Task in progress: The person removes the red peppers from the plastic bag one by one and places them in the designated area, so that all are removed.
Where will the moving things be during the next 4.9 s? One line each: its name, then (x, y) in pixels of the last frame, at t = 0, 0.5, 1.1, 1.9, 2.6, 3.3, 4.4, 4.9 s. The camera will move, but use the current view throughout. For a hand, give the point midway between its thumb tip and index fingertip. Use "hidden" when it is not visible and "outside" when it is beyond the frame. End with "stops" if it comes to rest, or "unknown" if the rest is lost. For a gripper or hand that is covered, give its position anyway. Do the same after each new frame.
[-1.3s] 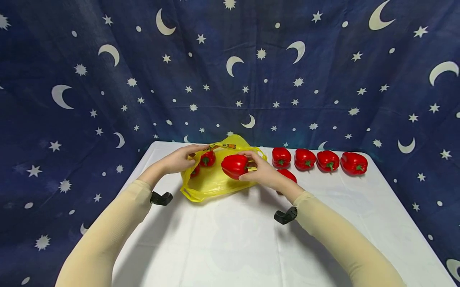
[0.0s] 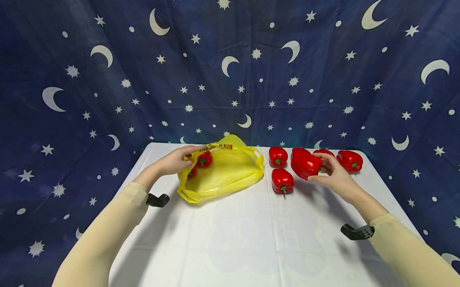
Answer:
red bell pepper: (305, 163) (312, 176) (312, 180) (312, 180) (311, 180) (307, 180) stops
right hand: (313, 166) (319, 176) (318, 179) (316, 179) (320, 178) (288, 167) (209, 159) (203, 156)

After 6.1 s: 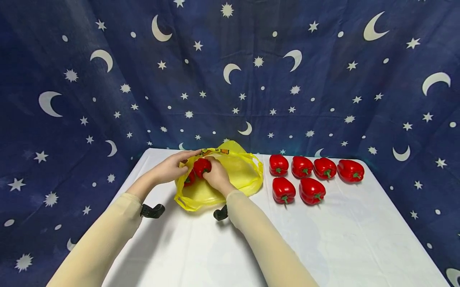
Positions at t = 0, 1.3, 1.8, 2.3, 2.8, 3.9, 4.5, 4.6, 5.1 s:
red bell pepper: (202, 167) (221, 177) (221, 177) (221, 178) (234, 173) (303, 163) (340, 177) (343, 181) (343, 189)
right hand: (205, 166) (222, 175) (221, 177) (221, 178) (236, 172) (308, 162) (346, 177) (347, 180) (349, 186)

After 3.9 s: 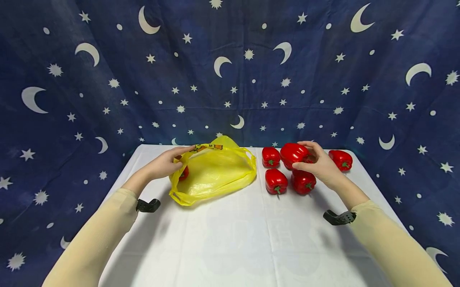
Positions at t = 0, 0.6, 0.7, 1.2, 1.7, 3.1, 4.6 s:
red bell pepper: (294, 155) (330, 168) (332, 171) (333, 179) stops
right hand: (299, 153) (335, 167) (337, 170) (338, 176) (337, 177) (348, 168) (196, 172)

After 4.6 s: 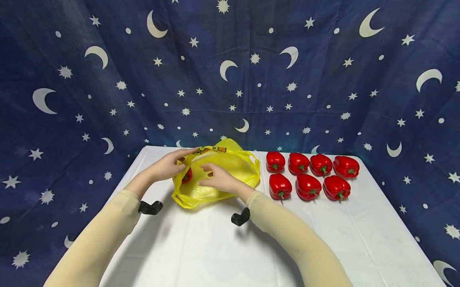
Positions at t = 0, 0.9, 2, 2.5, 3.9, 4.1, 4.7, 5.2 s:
red bell pepper: (187, 175) (187, 171) (209, 173) (209, 173) (235, 170) (252, 166) (321, 162) (369, 177)
right hand: (200, 174) (183, 171) (213, 170) (209, 170) (236, 169) (253, 166) (323, 159) (372, 172)

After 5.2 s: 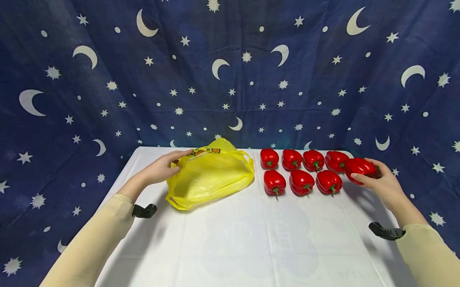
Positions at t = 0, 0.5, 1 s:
red bell pepper: (359, 171) (359, 181) (357, 183)
right hand: (362, 166) (365, 177) (364, 179)

